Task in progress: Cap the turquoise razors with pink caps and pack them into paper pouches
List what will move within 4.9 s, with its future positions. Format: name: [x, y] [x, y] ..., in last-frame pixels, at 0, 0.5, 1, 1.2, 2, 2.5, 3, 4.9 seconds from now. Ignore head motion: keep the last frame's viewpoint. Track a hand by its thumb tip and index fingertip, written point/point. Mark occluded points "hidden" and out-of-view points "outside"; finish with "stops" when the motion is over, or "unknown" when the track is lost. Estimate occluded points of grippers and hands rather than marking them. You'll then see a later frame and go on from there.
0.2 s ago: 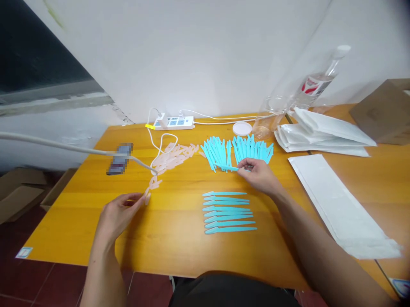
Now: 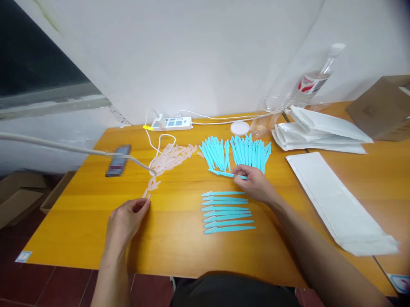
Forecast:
turquoise razor: [229, 175] [230, 175] [224, 183] [224, 184] [221, 188] [219, 188] stops
translucent pink cap: [148, 196] [199, 177] [206, 180] [208, 182] [205, 190] stops
left hand: [149, 202]/[147, 203] [195, 178]/[195, 179] [204, 180]/[204, 181] [204, 182]/[204, 183] [206, 194]/[209, 188] [208, 203]/[209, 188] [209, 212]/[211, 187] [263, 212]/[270, 217]
right hand: [235, 178]/[232, 177] [231, 179]/[226, 181] [229, 183]/[226, 195] [229, 186]/[225, 196] [230, 188]/[229, 184] [230, 199]/[226, 182] [232, 208]/[224, 178] [287, 240]/[322, 196]

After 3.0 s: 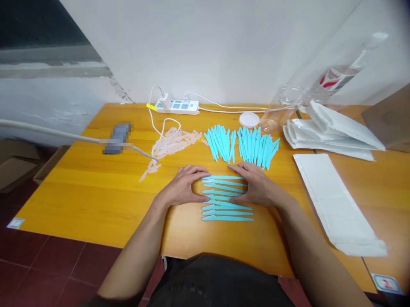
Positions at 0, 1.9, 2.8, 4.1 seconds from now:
white paper pouch: [335, 203] [339, 203] [261, 173] [270, 178]
turquoise razor: [224, 182] [224, 182] [224, 182] [197, 173]
left hand: [209, 200]/[213, 176] [273, 204]/[276, 210] [207, 182]/[209, 183] [178, 178]/[176, 178]
right hand: [232, 199]/[227, 168] [290, 234]/[350, 194] [264, 179]/[254, 166] [244, 185]/[236, 168]

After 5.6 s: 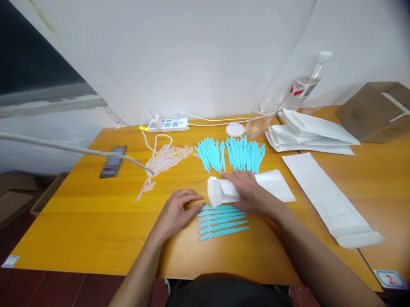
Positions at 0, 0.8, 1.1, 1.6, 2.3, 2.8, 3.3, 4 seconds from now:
capped turquoise razor: [221, 207] [215, 194] hidden hidden hidden hidden hidden hidden
capped turquoise razor: [221, 211] [221, 211] [222, 210] [193, 209] hidden hidden hidden hidden
capped turquoise razor: [222, 216] [222, 216] [222, 216] [222, 216] [224, 216] [187, 197] hidden hidden
capped turquoise razor: [222, 220] [222, 220] [222, 220] [222, 220] [222, 220] [222, 220] [223, 220] [216, 194]
left hand: [205, 203]/[207, 200] [214, 195]/[216, 192] [199, 214]/[202, 213] [172, 218]/[172, 216] [203, 220]/[205, 216] [164, 205]/[164, 203] [203, 226]/[204, 221] [207, 200]/[211, 200]

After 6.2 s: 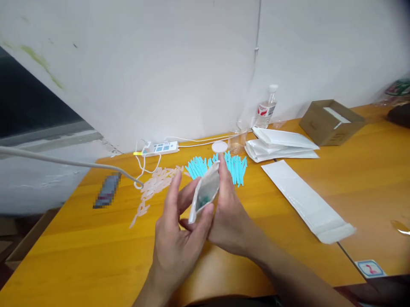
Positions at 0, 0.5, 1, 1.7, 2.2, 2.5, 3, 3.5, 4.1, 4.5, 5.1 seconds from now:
white paper pouch: [206, 189] [197, 185] [299, 112] [272, 138] stops
turquoise razor: hidden hidden hidden hidden [197, 179] [199, 192] [208, 208] [208, 209] [210, 205] [211, 204] [218, 203]
translucent pink cap: hidden hidden hidden hidden hidden hidden hidden [180, 182] [186, 206] [190, 209] [200, 211]
left hand: [208, 209]/[177, 174] [186, 192]/[190, 177] [233, 225]/[235, 199] [205, 215]/[208, 213] [196, 183]/[196, 190] [203, 199]/[205, 206] [187, 181]/[189, 182] [178, 187]/[181, 191] [183, 203]/[183, 202] [187, 210]/[191, 205] [195, 214]/[199, 213]
right hand: [187, 219]/[221, 156] [203, 217]/[211, 177] [310, 122]/[308, 115] [281, 155]/[287, 135] [202, 187]/[203, 193] [198, 189]/[203, 196] [210, 207]/[216, 214] [209, 208]/[216, 214] [211, 203]/[218, 211] [212, 202]/[217, 210] [218, 201]/[227, 208]

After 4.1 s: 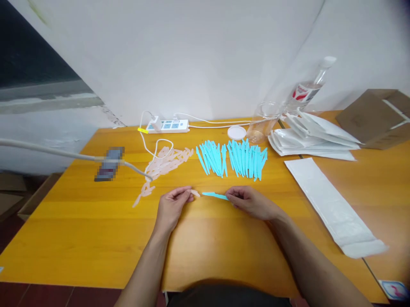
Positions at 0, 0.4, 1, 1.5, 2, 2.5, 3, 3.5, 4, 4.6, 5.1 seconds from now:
turquoise razor: [224, 197] [224, 196] [232, 196] [232, 197] [227, 202] [229, 206] [227, 221] stops
translucent pink cap: [195, 194] [199, 197] [210, 201] [206, 199] [212, 203] [211, 210] [209, 222] stops
turquoise razor: hidden hidden hidden hidden hidden hidden [230, 163] [226, 193] [225, 193] [224, 191] [224, 197]
translucent pink cap: hidden hidden hidden hidden hidden hidden hidden hidden hidden [204, 192] [211, 196]
left hand: [192, 190]/[192, 187] [196, 197]/[201, 193] [205, 203]/[209, 203] [199, 202]/[200, 208] [207, 204]/[208, 205] [207, 214]/[209, 212] [207, 227]/[211, 222] [188, 160]/[187, 161] [190, 164]/[188, 168] [201, 190]/[202, 195] [212, 197]/[216, 199]
right hand: [225, 195]/[230, 204] [226, 194]/[230, 203] [234, 194]/[242, 202] [234, 195]/[237, 204] [228, 200]/[228, 206] [225, 162]/[230, 165] [227, 162]/[231, 164] [226, 194]/[236, 200] [227, 194]/[234, 202] [227, 191]/[233, 200] [223, 195]/[224, 202]

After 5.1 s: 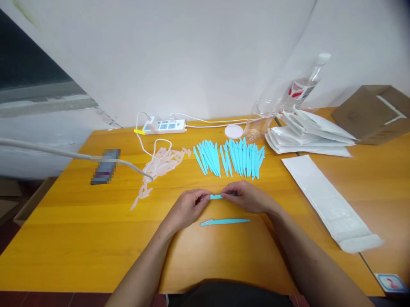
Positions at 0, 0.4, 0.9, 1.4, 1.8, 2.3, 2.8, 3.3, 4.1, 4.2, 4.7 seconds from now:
turquoise razor: [222, 197] [227, 217] [224, 219] stops
translucent pink cap: [209, 197] [207, 207] [205, 222] stops
turquoise razor: hidden hidden [226, 159] [224, 192] [224, 192] [224, 192] [224, 210] [224, 215] stops
translucent pink cap: hidden hidden hidden hidden [178, 172] [205, 190] [207, 214] stops
turquoise razor: hidden hidden hidden hidden hidden hidden [225, 155] [225, 155] [225, 153] [226, 153] [216, 160]
translucent pink cap: hidden hidden hidden hidden hidden [180, 176] [180, 176] [180, 176] [184, 178] [185, 178] [188, 180]
left hand: [210, 198]/[214, 200] [212, 218]/[217, 215] [190, 189]/[194, 183] [180, 162]/[180, 162] [181, 160]/[182, 161] [201, 193]/[206, 189] [212, 213]/[218, 211] [203, 208]/[209, 195] [188, 182]/[191, 179] [188, 183]/[192, 180] [190, 183]/[191, 176]
right hand: [221, 195]/[222, 203] [229, 169]/[234, 172] [229, 161]/[229, 165] [226, 196]/[228, 198] [226, 193]/[228, 198] [228, 193]/[228, 198] [229, 190]/[232, 197] [226, 157]/[230, 156] [230, 152]/[231, 152] [230, 153]/[232, 152] [223, 163]/[220, 160]

